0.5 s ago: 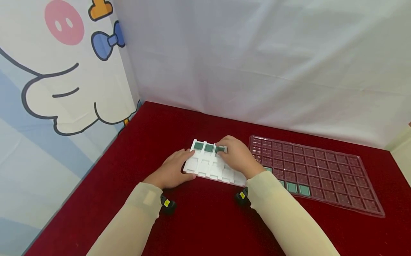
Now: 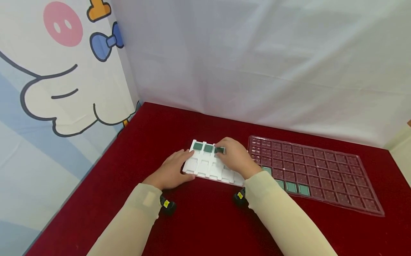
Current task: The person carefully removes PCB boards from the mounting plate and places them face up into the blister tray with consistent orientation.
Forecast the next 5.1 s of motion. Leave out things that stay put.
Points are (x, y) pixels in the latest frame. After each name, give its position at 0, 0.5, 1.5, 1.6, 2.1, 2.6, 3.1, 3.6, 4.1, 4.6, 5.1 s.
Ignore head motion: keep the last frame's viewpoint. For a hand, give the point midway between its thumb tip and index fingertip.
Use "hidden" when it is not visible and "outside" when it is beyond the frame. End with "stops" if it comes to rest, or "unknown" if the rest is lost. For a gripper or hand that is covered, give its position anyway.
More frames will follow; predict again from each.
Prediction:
small green square PCB board: (220, 150) (219, 151) (219, 150) (220, 151) (225, 152) (230, 156) (236, 160) (247, 163) (260, 166) (269, 169) (272, 171)
right hand: (212, 149) (213, 149) (213, 150) (214, 150) (219, 150) (224, 154) (230, 158) (240, 162) (251, 164) (259, 167) (263, 168)

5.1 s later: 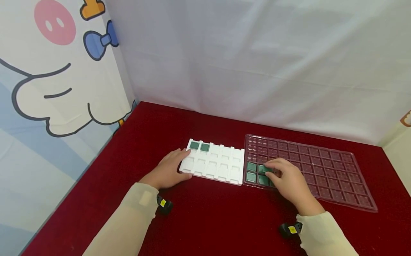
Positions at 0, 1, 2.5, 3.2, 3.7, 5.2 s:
right hand: (259, 166) (265, 168) (266, 169) (265, 168) (261, 164) (231, 153)

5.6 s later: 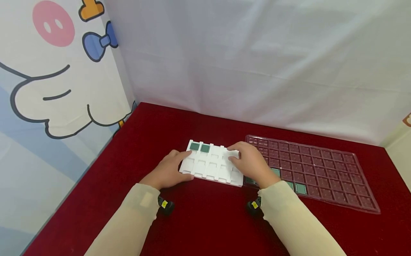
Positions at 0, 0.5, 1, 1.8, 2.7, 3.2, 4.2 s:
small green square PCB board: (205, 149) (205, 149) (205, 149) (205, 149) (205, 148) (206, 149) (213, 158)
right hand: (224, 152) (210, 151) (203, 151) (199, 148) (201, 148) (202, 148) (207, 156)

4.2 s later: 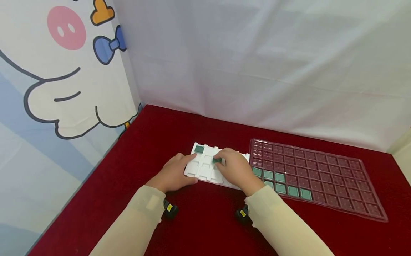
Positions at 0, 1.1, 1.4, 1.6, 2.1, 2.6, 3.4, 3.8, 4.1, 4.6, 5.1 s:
small green square PCB board: (217, 161) (231, 167) (236, 168) (239, 169) (245, 171) (257, 174) (267, 177) (273, 177) (278, 177) (284, 178) (289, 178)
right hand: (212, 159) (224, 165) (229, 166) (232, 167) (238, 169) (247, 172) (258, 173) (263, 174) (268, 173) (274, 174) (279, 175)

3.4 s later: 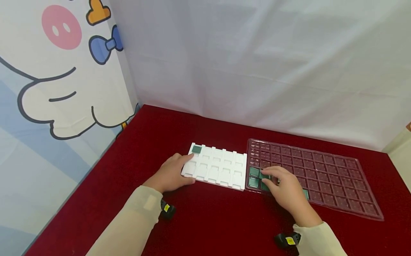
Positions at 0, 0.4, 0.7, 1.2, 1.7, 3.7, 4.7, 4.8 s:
small green square PCB board: (265, 176) (270, 177) (275, 177) (282, 177) (286, 178) stops
right hand: (256, 173) (261, 174) (266, 173) (272, 174) (277, 174) (280, 177) (276, 171) (275, 170)

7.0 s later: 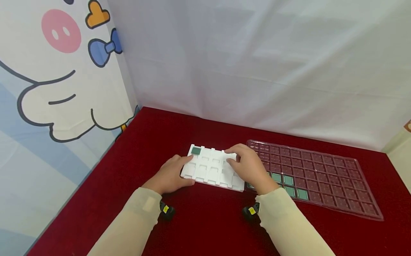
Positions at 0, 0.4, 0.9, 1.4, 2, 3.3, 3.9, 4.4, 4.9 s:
right hand: (222, 154) (210, 152) (201, 152) (198, 153) (191, 151) (193, 150) (192, 151) (192, 152) (197, 154)

